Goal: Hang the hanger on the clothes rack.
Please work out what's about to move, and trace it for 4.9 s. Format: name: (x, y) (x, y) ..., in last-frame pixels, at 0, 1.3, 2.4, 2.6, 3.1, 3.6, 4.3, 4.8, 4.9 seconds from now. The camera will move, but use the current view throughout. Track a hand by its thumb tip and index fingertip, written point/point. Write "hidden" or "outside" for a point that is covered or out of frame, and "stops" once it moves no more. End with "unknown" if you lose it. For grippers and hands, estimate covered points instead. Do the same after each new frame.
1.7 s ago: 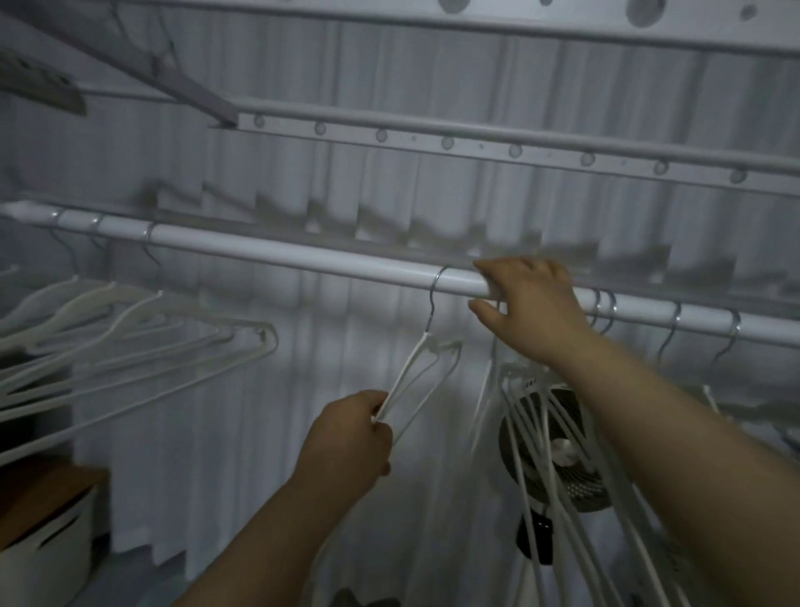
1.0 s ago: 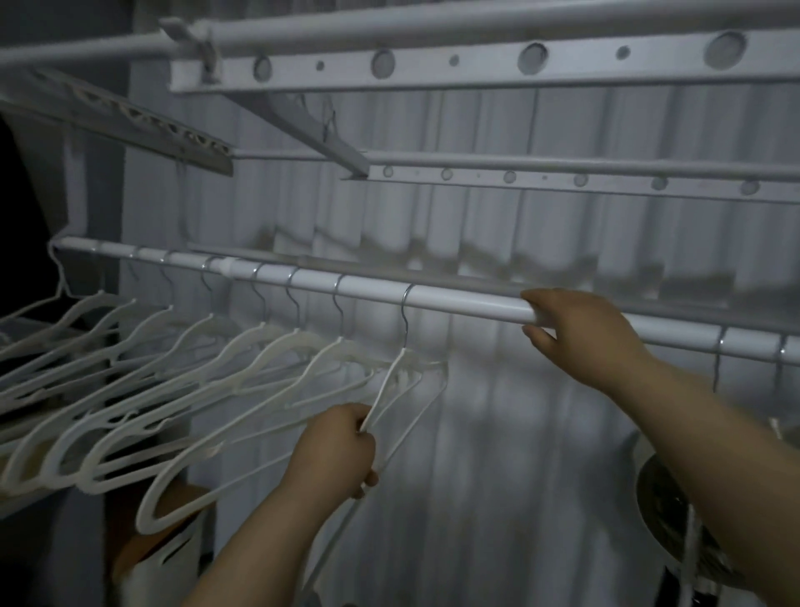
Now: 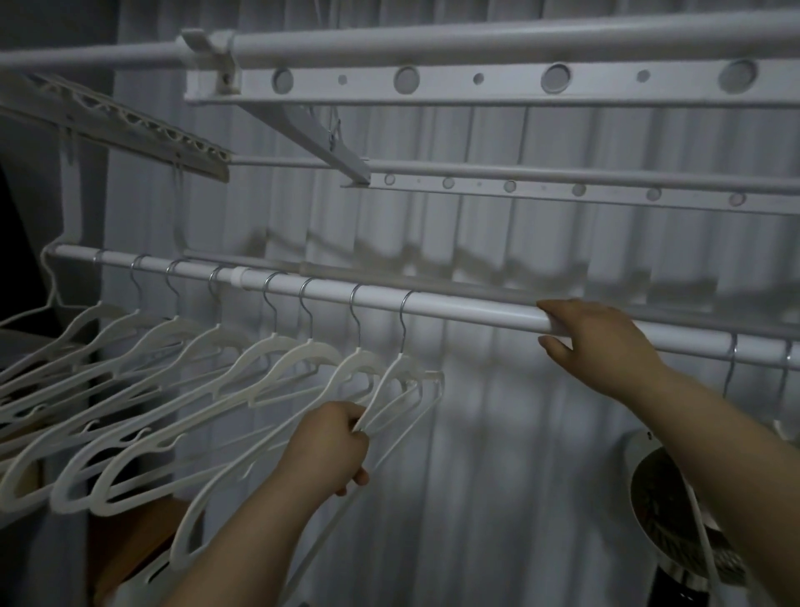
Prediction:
white plastic hanger with metal hook: (382, 419) (352, 416) stops
white plastic hanger with metal hook: hidden (652, 477) (411, 424) stops
white plastic hanger with metal hook: hidden (794, 518) hidden hidden (779, 515) (782, 511) (558, 460) (454, 437) (455, 437)
left hand: (349, 425)/(381, 413) (650, 481)/(642, 479) (396, 415)/(397, 424) (425, 380)/(415, 379) (722, 484)/(721, 521) outside/(778, 529) (531, 484)/(530, 501) (418, 467)/(418, 476) (419, 466)/(418, 476)
right hand: (536, 335)/(534, 297) (743, 358)/(736, 333) (585, 345)/(578, 312) (596, 345)/(603, 312) (773, 356)/(764, 317) (787, 365)/(771, 321) (682, 374)/(666, 334) (660, 365)/(648, 326) (660, 365)/(650, 324)

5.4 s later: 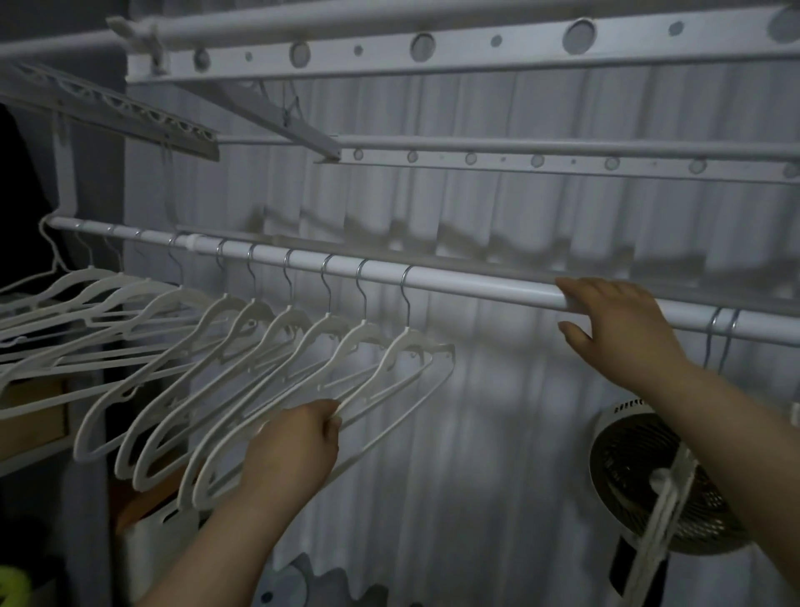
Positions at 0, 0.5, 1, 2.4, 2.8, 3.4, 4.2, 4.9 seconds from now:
white plastic hanger with metal hook: (662, 501) (662, 501) (664, 460) (426, 400) (422, 403) (412, 400) stops
white plastic hanger with metal hook: hidden hidden (716, 469) (709, 475) (709, 475) (704, 477) (692, 475) (540, 428)
left hand: (332, 402)/(340, 413) (370, 391)/(351, 367) (685, 480)/(658, 454) (425, 414)/(431, 419) (411, 413)/(414, 411) (605, 427)/(625, 439) (795, 563)/(734, 488) (527, 462)/(540, 433)
right hand: (563, 326)/(565, 287) (575, 321)/(582, 272) (723, 317)/(744, 267) (627, 330)/(611, 298) (629, 328)/(614, 299) (731, 326)/(720, 284) (761, 353)/(743, 302) (685, 341)/(674, 292)

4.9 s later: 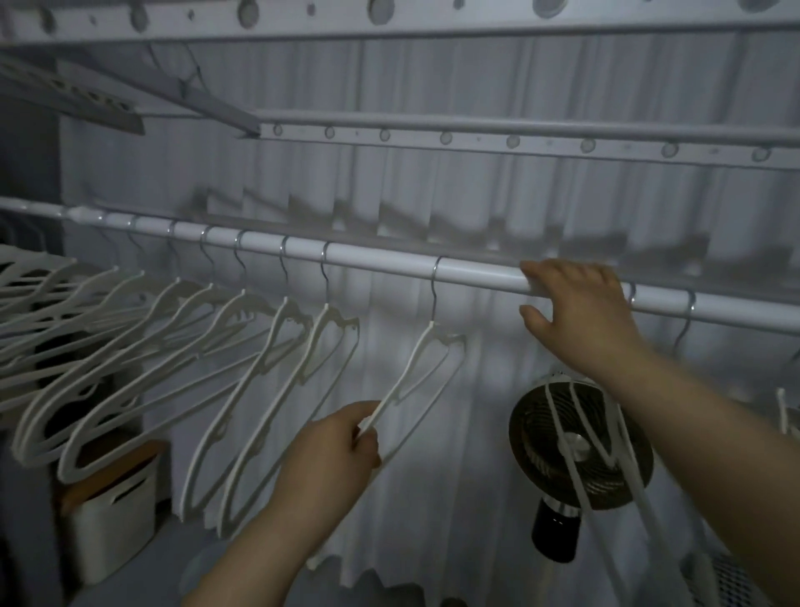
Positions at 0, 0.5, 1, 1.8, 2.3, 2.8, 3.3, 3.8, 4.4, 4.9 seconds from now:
white plastic hanger with metal hook: (410, 390) (358, 377) (351, 376) (334, 375) stops
white plastic hanger with metal hook: hidden hidden hidden (566, 455) (606, 432) (621, 439) (466, 407) (392, 387) (381, 388) (391, 391)
left hand: (365, 417)/(387, 392) (303, 399)/(323, 374) (298, 401)/(321, 374) (304, 384)/(303, 357) (499, 421)/(505, 410) (619, 463)/(615, 452) (446, 417)/(450, 399) (365, 394)/(372, 373) (359, 397)/(365, 374) (373, 401)/(378, 378)
right hand: (519, 304)/(518, 260) (479, 299)/(482, 255) (480, 302)/(487, 258) (479, 305)/(490, 259) (612, 297)/(624, 246) (641, 313)/(638, 278) (549, 303)/(544, 251) (522, 323)/(528, 286) (526, 320)/(540, 284) (530, 323)/(537, 278)

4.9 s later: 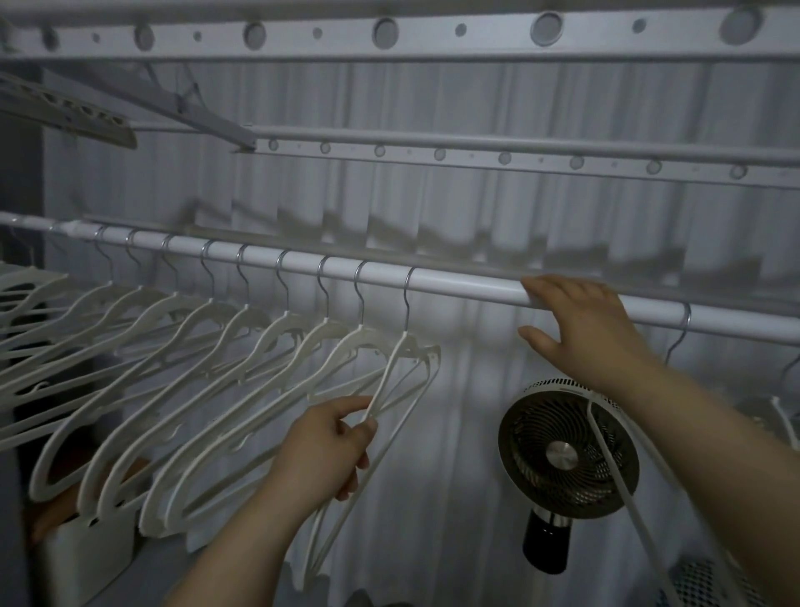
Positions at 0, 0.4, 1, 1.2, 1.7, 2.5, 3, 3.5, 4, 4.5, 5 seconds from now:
white plastic hanger with metal hook: hidden hidden (668, 455) (615, 451) (454, 414) (434, 408) (422, 408) stops
white plastic hanger with metal hook: hidden hidden hidden hidden hidden hidden hidden (769, 478) (660, 460) (481, 413) (447, 412)
left hand: (369, 411)/(374, 388) (431, 372)/(431, 359) (714, 501)/(683, 431) (628, 478)/(621, 442) (451, 438)/(444, 406) (419, 431)/(418, 398) (507, 403)/(485, 378) outside/(783, 435) (695, 483)/(682, 475) (490, 434)/(478, 400) (440, 425)/(432, 390)
right hand: (521, 332)/(527, 288) (564, 312)/(578, 261) (696, 338)/(689, 295) (707, 339)/(695, 293) (613, 324)/(599, 282) (600, 329)/(596, 290) (666, 324)/(654, 295) outside/(795, 310) outside/(791, 301) (724, 357)/(718, 314) (713, 360)/(717, 313)

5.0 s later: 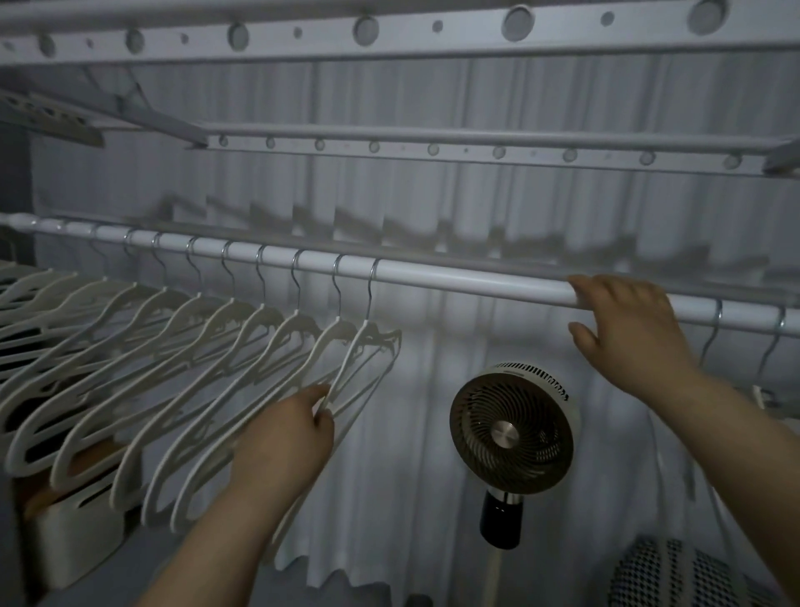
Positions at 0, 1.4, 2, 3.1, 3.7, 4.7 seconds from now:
white plastic hanger with metal hook: hidden hidden (670, 441) (412, 392) (431, 397) (414, 402)
left hand: (317, 392)/(321, 363) (508, 387)/(504, 377) (678, 459)/(664, 457) (396, 402)/(406, 384) (416, 406)/(427, 389) (787, 502)/(751, 488)
right hand: (578, 333)/(583, 289) (647, 318)/(656, 288) (722, 339)/(716, 280) (574, 319)/(572, 271) (584, 320)/(585, 271) outside

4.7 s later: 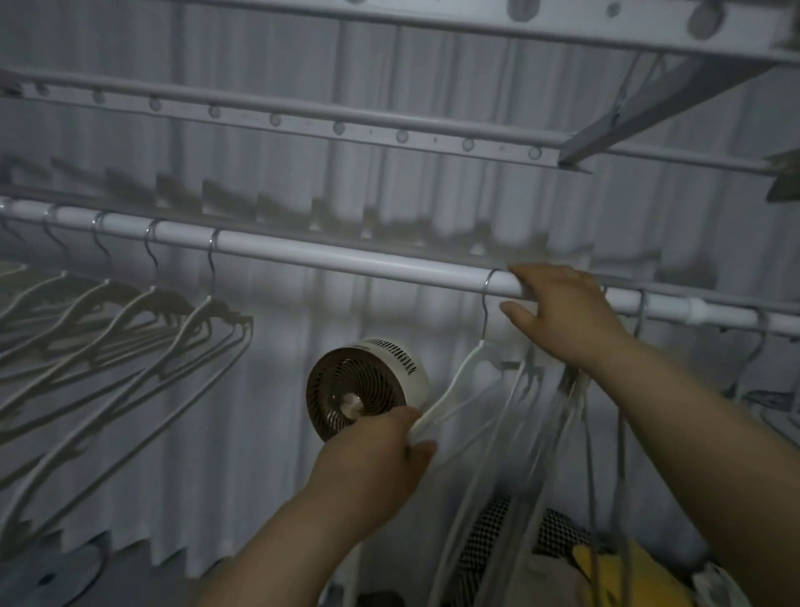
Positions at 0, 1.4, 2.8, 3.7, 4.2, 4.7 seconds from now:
white plastic hanger with metal hook: (456, 403) (249, 368) (227, 373) stops
white plastic hanger with metal hook: hidden hidden (539, 424) (305, 383) (284, 380) (294, 385)
left hand: (438, 428)/(432, 421) (194, 388)/(205, 401) (542, 469)/(529, 430) (254, 417)/(275, 382) (235, 408)/(260, 368) (326, 387)/(345, 375)
right hand: (497, 300)/(503, 258) (405, 284)/(406, 260) (552, 308)/(552, 268) (438, 300)/(437, 257) (433, 302)/(438, 259) (493, 311)/(513, 275)

